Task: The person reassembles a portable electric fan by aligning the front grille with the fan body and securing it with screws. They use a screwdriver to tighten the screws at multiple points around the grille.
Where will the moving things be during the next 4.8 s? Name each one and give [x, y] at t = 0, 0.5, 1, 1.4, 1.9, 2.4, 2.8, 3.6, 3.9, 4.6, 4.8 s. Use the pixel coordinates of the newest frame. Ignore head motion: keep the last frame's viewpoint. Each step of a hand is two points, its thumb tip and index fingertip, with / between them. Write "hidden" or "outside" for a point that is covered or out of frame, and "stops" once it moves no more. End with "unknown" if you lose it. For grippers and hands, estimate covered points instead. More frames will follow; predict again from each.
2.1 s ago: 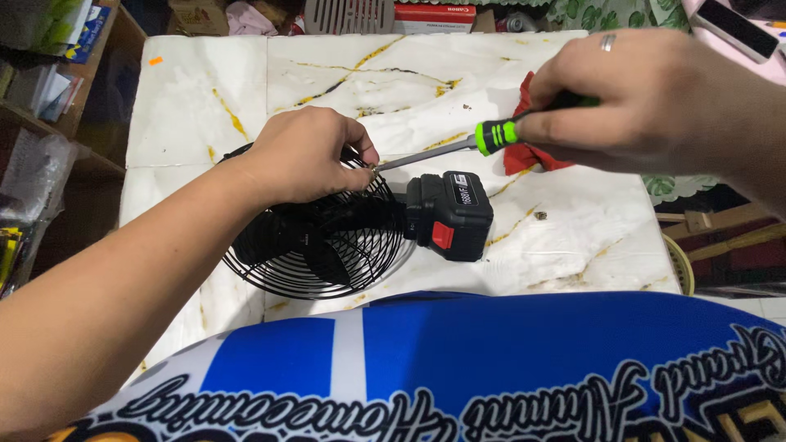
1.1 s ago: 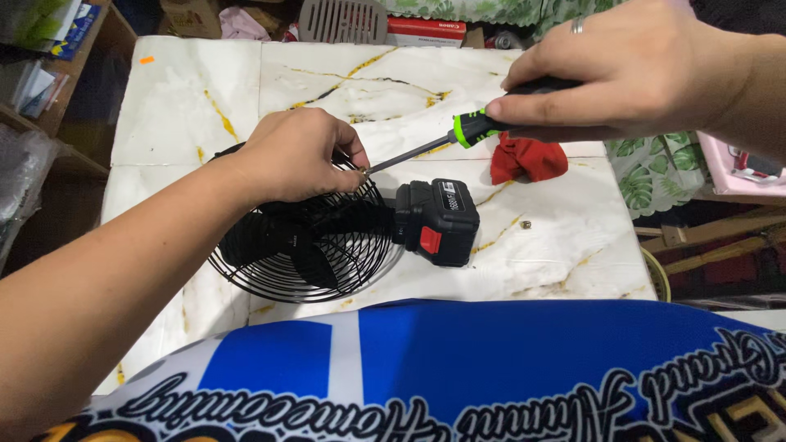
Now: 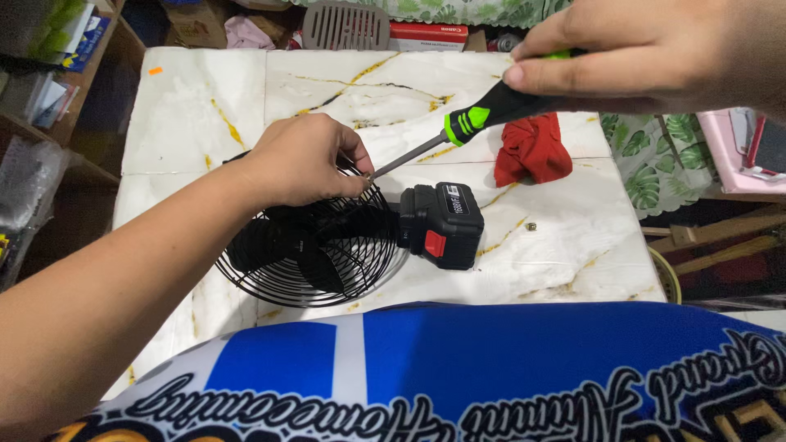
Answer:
green and black screwdriver: [465, 124] [469, 120] [480, 139] [476, 134] [478, 126] [481, 140] [469, 122] [478, 135] [480, 134] [457, 113] [465, 120]
right hand: [549, 108]/[517, 78] [524, 115]/[535, 77] [564, 143]/[531, 98] [541, 144]/[542, 95] [525, 121]/[546, 97] [554, 156]/[530, 98] [518, 107]/[544, 78] [551, 144]/[502, 100] [527, 132]/[531, 118] [528, 93]/[492, 59] [516, 121]/[501, 65]

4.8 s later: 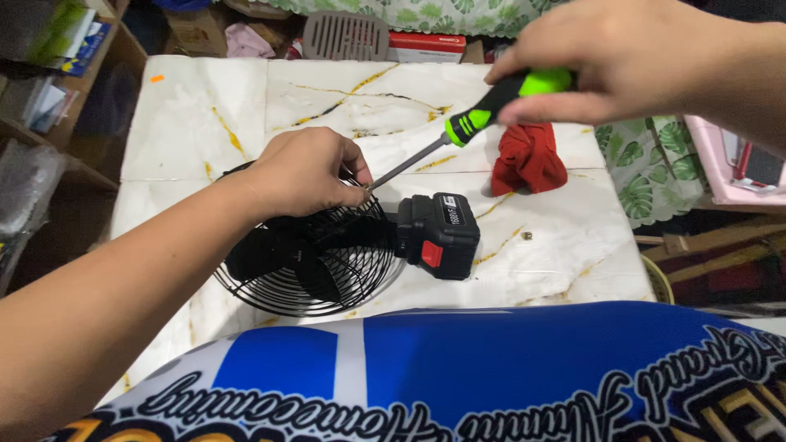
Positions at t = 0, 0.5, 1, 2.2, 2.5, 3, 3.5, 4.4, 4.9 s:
green and black screwdriver: [464, 126] [473, 136] [478, 140] [474, 142] [473, 149] [473, 133] [472, 137] stops
right hand: [514, 128]/[498, 74] [492, 104]/[530, 128] [559, 142]/[532, 95] [551, 146]/[522, 89] [559, 154]/[518, 101] [510, 116]/[539, 103] [545, 140]/[528, 91] [561, 130]/[517, 104] [524, 149]/[510, 96]

